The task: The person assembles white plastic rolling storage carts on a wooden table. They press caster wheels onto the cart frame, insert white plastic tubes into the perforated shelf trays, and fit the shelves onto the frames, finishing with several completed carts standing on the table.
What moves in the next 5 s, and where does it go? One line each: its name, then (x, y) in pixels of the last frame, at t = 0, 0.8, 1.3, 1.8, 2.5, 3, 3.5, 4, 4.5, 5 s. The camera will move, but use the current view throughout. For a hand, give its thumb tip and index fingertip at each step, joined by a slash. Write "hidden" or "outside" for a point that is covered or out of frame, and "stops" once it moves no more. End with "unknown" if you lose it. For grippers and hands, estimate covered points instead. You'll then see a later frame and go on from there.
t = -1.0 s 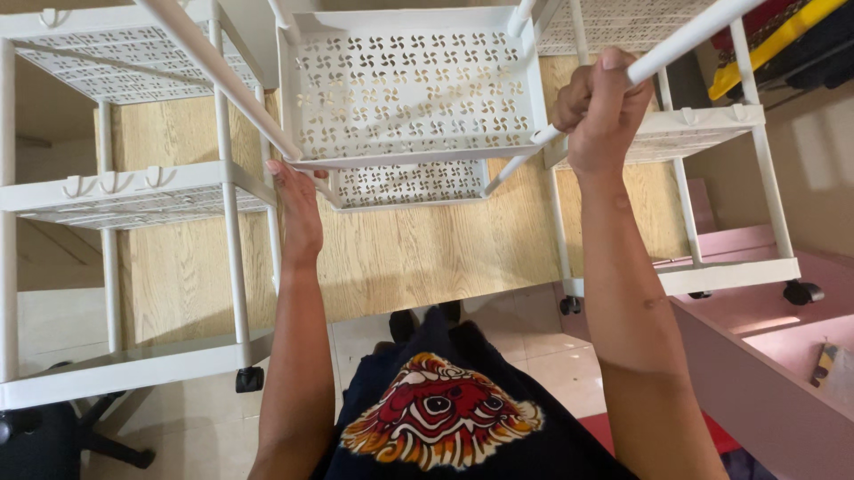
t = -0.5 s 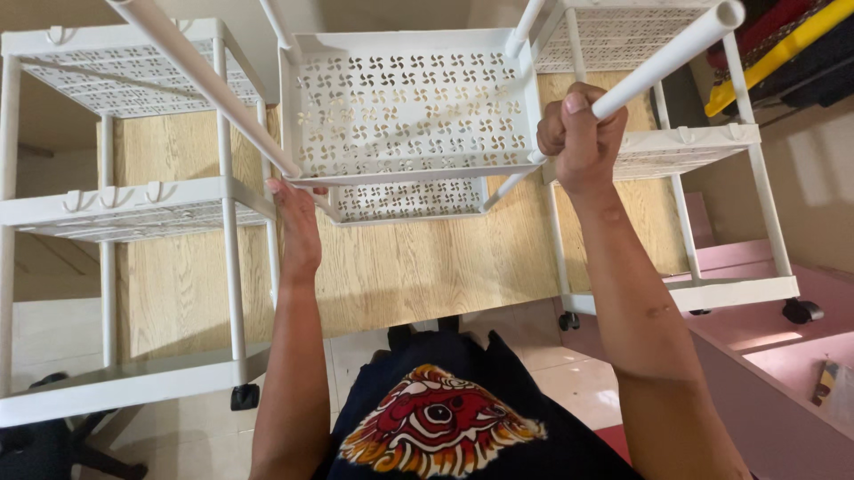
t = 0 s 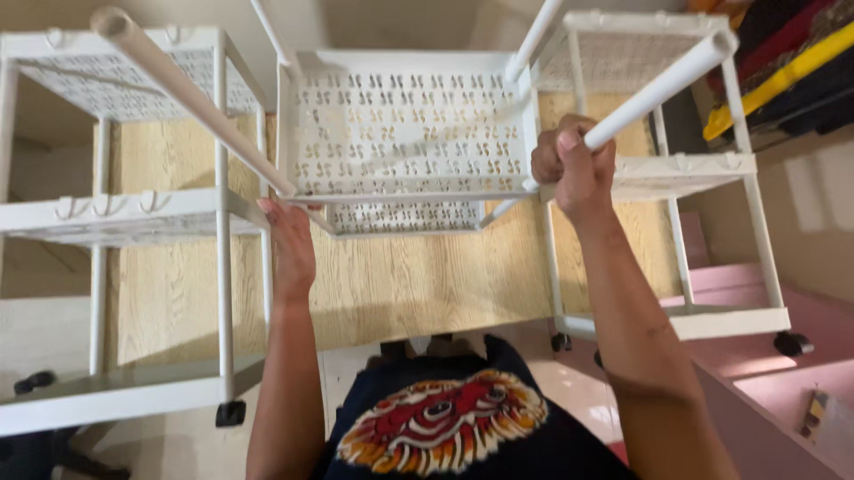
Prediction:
white two-tray cart frame without wheels: (408, 141) (409, 141) (409, 146) (413, 208) (411, 187) (409, 187) (410, 193) (406, 206) (390, 287) (434, 173)
left hand: (261, 209)/(301, 188) (268, 211)/(308, 191) (295, 218)/(321, 206) (307, 282)/(322, 278) (325, 210)/(311, 181) (325, 220)/(306, 192) (335, 310)/(316, 286) (305, 275)/(316, 261) (107, 394)/(172, 267) (104, 204)/(169, 102)
right hand: (564, 130)/(574, 157) (561, 135)/(566, 155) (542, 195)/(555, 160) (540, 251)/(545, 223) (505, 173)/(508, 140) (505, 170)/(514, 143) (526, 268)/(531, 241) (581, 236)/(522, 228) (674, 306)/(616, 224) (691, 110)/(609, 61)

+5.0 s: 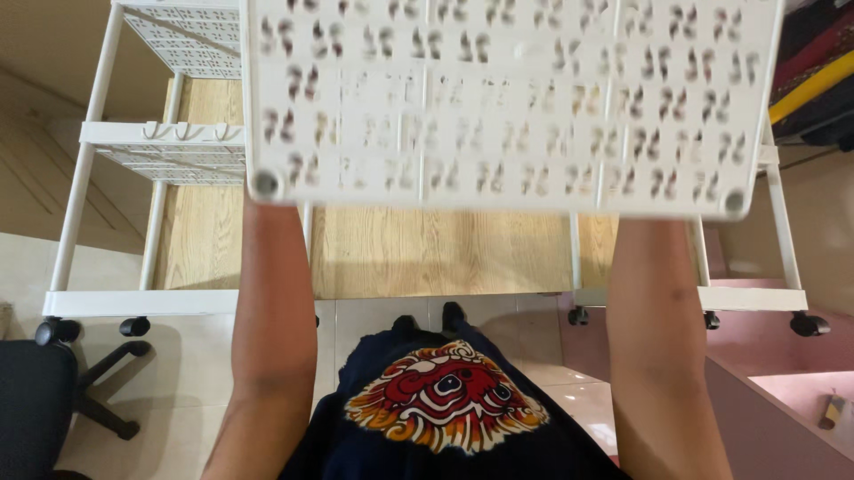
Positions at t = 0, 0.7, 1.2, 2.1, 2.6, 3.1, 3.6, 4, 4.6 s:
white two-tray cart frame without wheels: (494, 93) (464, 71) (464, 62) (469, 20) (466, 41) (463, 76) (450, 131) (451, 134) (450, 124)
left hand: (240, 75)/(290, 12) (355, 108)/(364, 103) (360, 85)/(360, 112) outside (321, 20)/outside (343, 109)/(353, 105) (367, 144)/(370, 151) (370, 141)/(371, 149) (355, 165)/(353, 161)
right hand: (719, 50)/(648, 19) (619, 120)/(578, 93) (570, 80)/(587, 116) outside (658, 13)/outside (592, 116)/(583, 111) (540, 152)/(538, 160) (534, 142)/(534, 150) (550, 161)/(559, 140)

